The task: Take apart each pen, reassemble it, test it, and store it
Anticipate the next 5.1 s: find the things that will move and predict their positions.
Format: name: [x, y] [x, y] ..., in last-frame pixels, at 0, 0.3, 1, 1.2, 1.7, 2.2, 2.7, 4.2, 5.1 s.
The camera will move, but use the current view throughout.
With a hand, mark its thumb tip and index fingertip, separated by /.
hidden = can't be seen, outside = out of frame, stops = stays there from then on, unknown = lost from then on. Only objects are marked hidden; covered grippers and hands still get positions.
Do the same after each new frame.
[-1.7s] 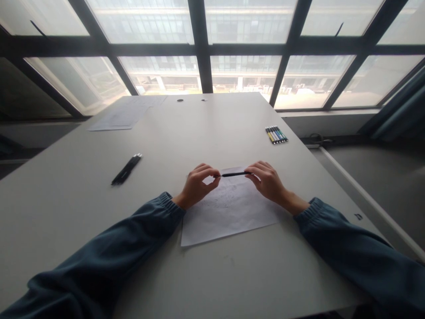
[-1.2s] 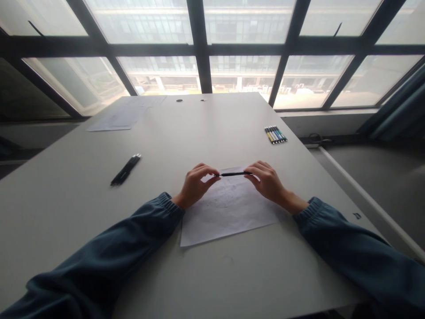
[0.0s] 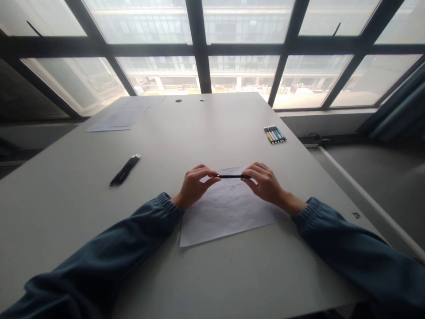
small silver pen tip cone: [218, 176] [218, 177] [218, 177] [214, 175] [205, 192] [204, 191] [219, 174] [220, 175] [222, 176]
left hand: [221, 179]/[219, 176] [222, 180]/[219, 176] [224, 184]/[221, 172] [219, 175]/[216, 172] [206, 162]/[210, 165] [205, 193]/[205, 193] [219, 176]/[218, 174] [221, 176]/[220, 177] [223, 179]/[223, 177]

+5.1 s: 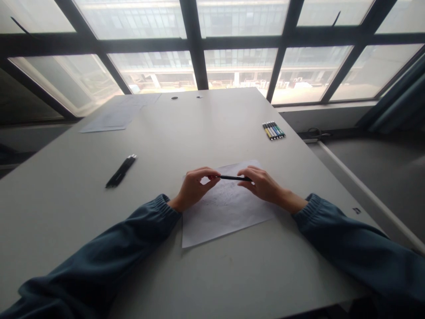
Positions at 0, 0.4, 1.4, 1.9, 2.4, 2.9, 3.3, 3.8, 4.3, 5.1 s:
left hand: [220, 179]/[220, 177] [221, 181]/[221, 178] [220, 175]/[215, 186] [223, 180]/[222, 177] [218, 175]/[216, 183] [223, 179]/[221, 178] [221, 177]/[220, 179] [224, 180]/[222, 179] [222, 179]/[220, 179] [224, 182]/[225, 180]

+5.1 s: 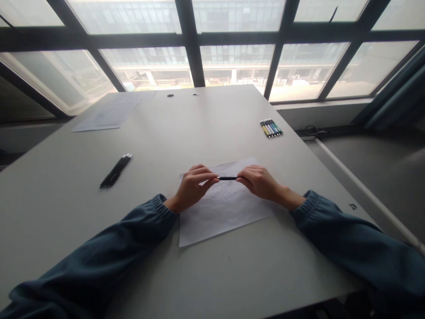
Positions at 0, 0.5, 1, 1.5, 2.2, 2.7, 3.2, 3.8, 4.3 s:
black pen with silver tip: [234, 178] [235, 174] [255, 162] [262, 165] [266, 166] [264, 157] [271, 158] [269, 162] [264, 174]
small silver pen tip cone: [218, 178] [215, 173] [242, 174] [253, 183] [257, 175] [244, 156] [250, 161] [247, 171] [247, 186]
left hand: [220, 181]/[221, 179] [216, 176]/[215, 174] [212, 176]/[215, 177] [216, 185]/[225, 180] stops
right hand: [237, 181]/[239, 181] [237, 178]/[237, 173] [259, 150]/[260, 158] [276, 140]/[269, 160] [269, 146]/[259, 150] [262, 149]/[258, 156] [255, 154]/[257, 160] [247, 163]/[254, 170] [244, 179]/[252, 183]

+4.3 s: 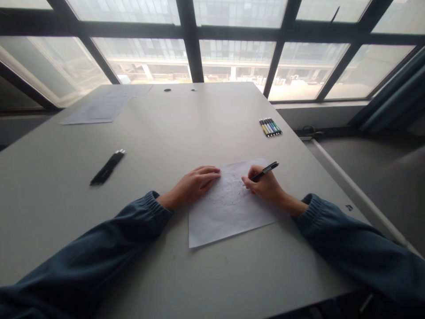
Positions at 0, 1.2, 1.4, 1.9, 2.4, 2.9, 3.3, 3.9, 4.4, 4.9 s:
black pen with silver tip: [262, 173] [266, 170] [270, 166] [250, 175] [238, 165] [231, 162] [229, 164] [240, 145] [262, 138] [260, 139]
small silver pen tip cone: [245, 184] [245, 180] [245, 170] [225, 176] [216, 170] [218, 157] [219, 149] [221, 138] [253, 129] [253, 129]
left hand: [214, 182]/[223, 178] [214, 181]/[223, 178] [214, 181]/[223, 178] [230, 183]/[226, 182] [219, 172]/[218, 174] [212, 165]/[213, 168] [210, 164]/[211, 167] [202, 158]/[201, 147] [205, 161]/[207, 151] [209, 163]/[214, 167]
right hand: [242, 178]/[250, 181] [243, 172]/[252, 177] [248, 165]/[253, 169] [242, 175]/[241, 175] [260, 153]/[248, 161] [256, 156]/[251, 158] [246, 166]/[245, 166] [258, 153]/[256, 156] [270, 145]/[270, 148] [266, 147]/[267, 150]

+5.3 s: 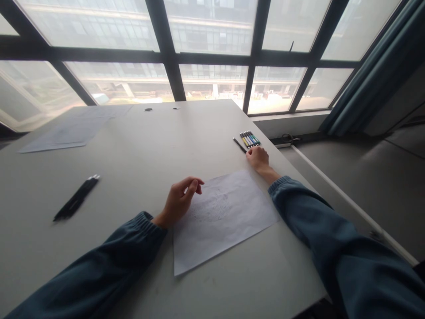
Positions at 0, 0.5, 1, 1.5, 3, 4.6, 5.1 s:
black pen with white label: [73, 198] [73, 198] [73, 198] [73, 198] [73, 198] hidden [190, 177]
right hand: [248, 153]/[248, 155] [247, 151]/[247, 152] [247, 150]/[247, 151] [249, 149]/[248, 151] [240, 174]/[241, 177] [239, 171]/[240, 175] [230, 175]/[225, 175]

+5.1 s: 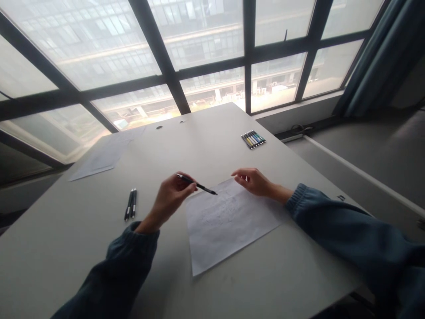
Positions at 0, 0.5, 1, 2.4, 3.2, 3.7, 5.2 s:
black pen with white label: [197, 184] [219, 185] [224, 181] stops
left hand: [198, 185]/[192, 181] [215, 191]/[212, 187] [209, 188]/[208, 184] [208, 187]/[207, 187] [207, 188]/[207, 190] [207, 188]/[207, 192] [206, 187]/[207, 197]
right hand: [236, 177]/[232, 178] [239, 182]/[236, 180] [243, 178]/[242, 174] [244, 176]/[243, 177] [244, 175]/[244, 178] [244, 175]/[245, 179] [244, 175]/[247, 183]

